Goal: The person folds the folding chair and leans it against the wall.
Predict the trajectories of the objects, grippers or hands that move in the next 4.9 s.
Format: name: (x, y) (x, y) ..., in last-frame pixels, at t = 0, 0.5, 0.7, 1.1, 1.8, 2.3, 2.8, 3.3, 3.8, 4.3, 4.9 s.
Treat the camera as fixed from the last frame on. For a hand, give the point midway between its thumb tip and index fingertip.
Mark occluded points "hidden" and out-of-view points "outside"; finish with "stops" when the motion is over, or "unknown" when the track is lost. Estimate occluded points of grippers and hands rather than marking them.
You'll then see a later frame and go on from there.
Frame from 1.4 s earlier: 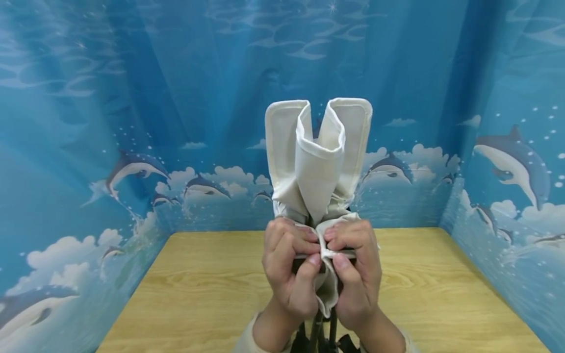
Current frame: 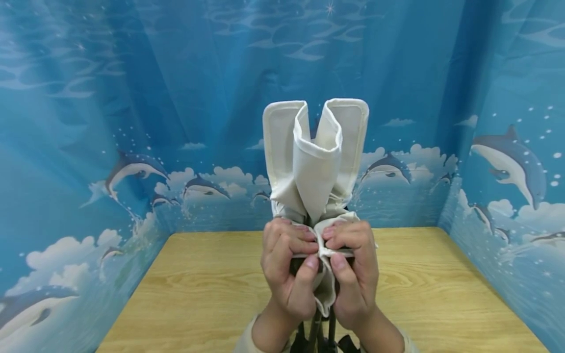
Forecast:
left hand: (313, 256) (313, 257) (313, 257) (314, 258) (314, 256) (314, 258) (305, 261) (301, 274) (294, 285) (294, 288) (296, 295)
right hand: (333, 248) (333, 249) (332, 250) (334, 251) (338, 249) (348, 248) (350, 257) (353, 274) (348, 284) (345, 289) (334, 293)

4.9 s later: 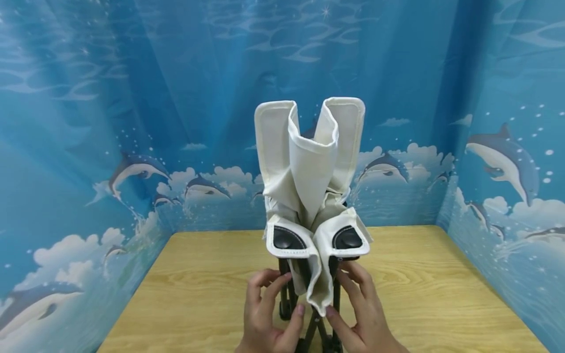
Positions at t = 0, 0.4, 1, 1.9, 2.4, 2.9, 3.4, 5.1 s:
left hand: (294, 289) (295, 294) (297, 301) (299, 308) (299, 311) (300, 312) (301, 315) (302, 335)
right hand: (331, 287) (329, 293) (327, 300) (329, 311) (329, 315) (328, 315) (327, 316) (325, 345)

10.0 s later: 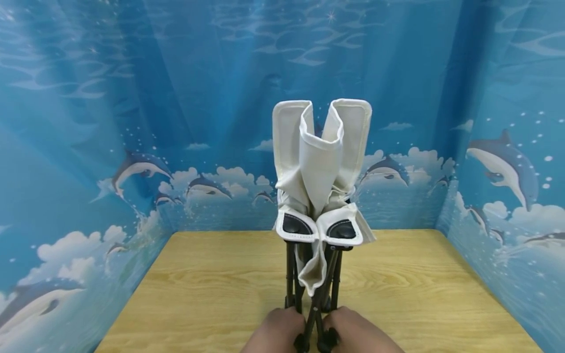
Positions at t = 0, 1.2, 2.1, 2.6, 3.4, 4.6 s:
white folding chair with black legs: (318, 212) (317, 210) (318, 205) (318, 203) (318, 201) (317, 197)
left hand: (294, 344) (299, 343) (295, 335) (295, 332) (298, 326) (298, 318)
right hand: (328, 352) (329, 346) (325, 343) (325, 341) (325, 336) (324, 327)

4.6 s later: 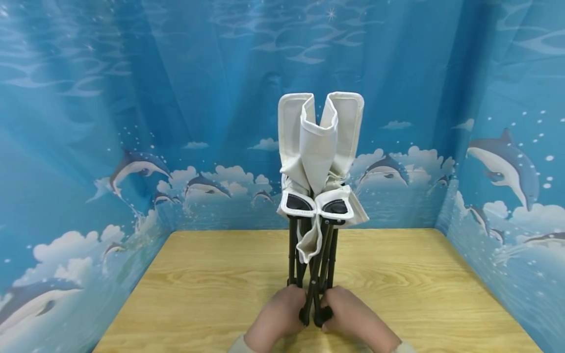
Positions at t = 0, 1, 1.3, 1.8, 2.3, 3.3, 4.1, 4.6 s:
left hand: (298, 318) (297, 315) (297, 314) (298, 310) (297, 310) (297, 305) (297, 301) (297, 299)
right hand: (323, 327) (322, 321) (321, 319) (321, 319) (321, 317) (320, 311) (320, 307) (319, 304)

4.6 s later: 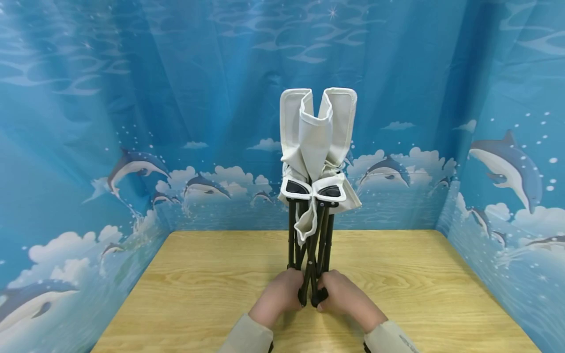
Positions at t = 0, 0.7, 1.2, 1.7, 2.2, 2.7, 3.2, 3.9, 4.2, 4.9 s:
white folding chair with black legs: (314, 186) (314, 184) (314, 184) (314, 182) (313, 181) (313, 180) (313, 179) stops
left hand: (296, 301) (297, 299) (297, 297) (298, 294) (298, 292) (298, 289) (299, 288) (298, 284) (299, 283) (300, 279)
right hand: (319, 306) (317, 303) (318, 301) (317, 299) (317, 296) (316, 293) (316, 290) (315, 286) (315, 283) (315, 281)

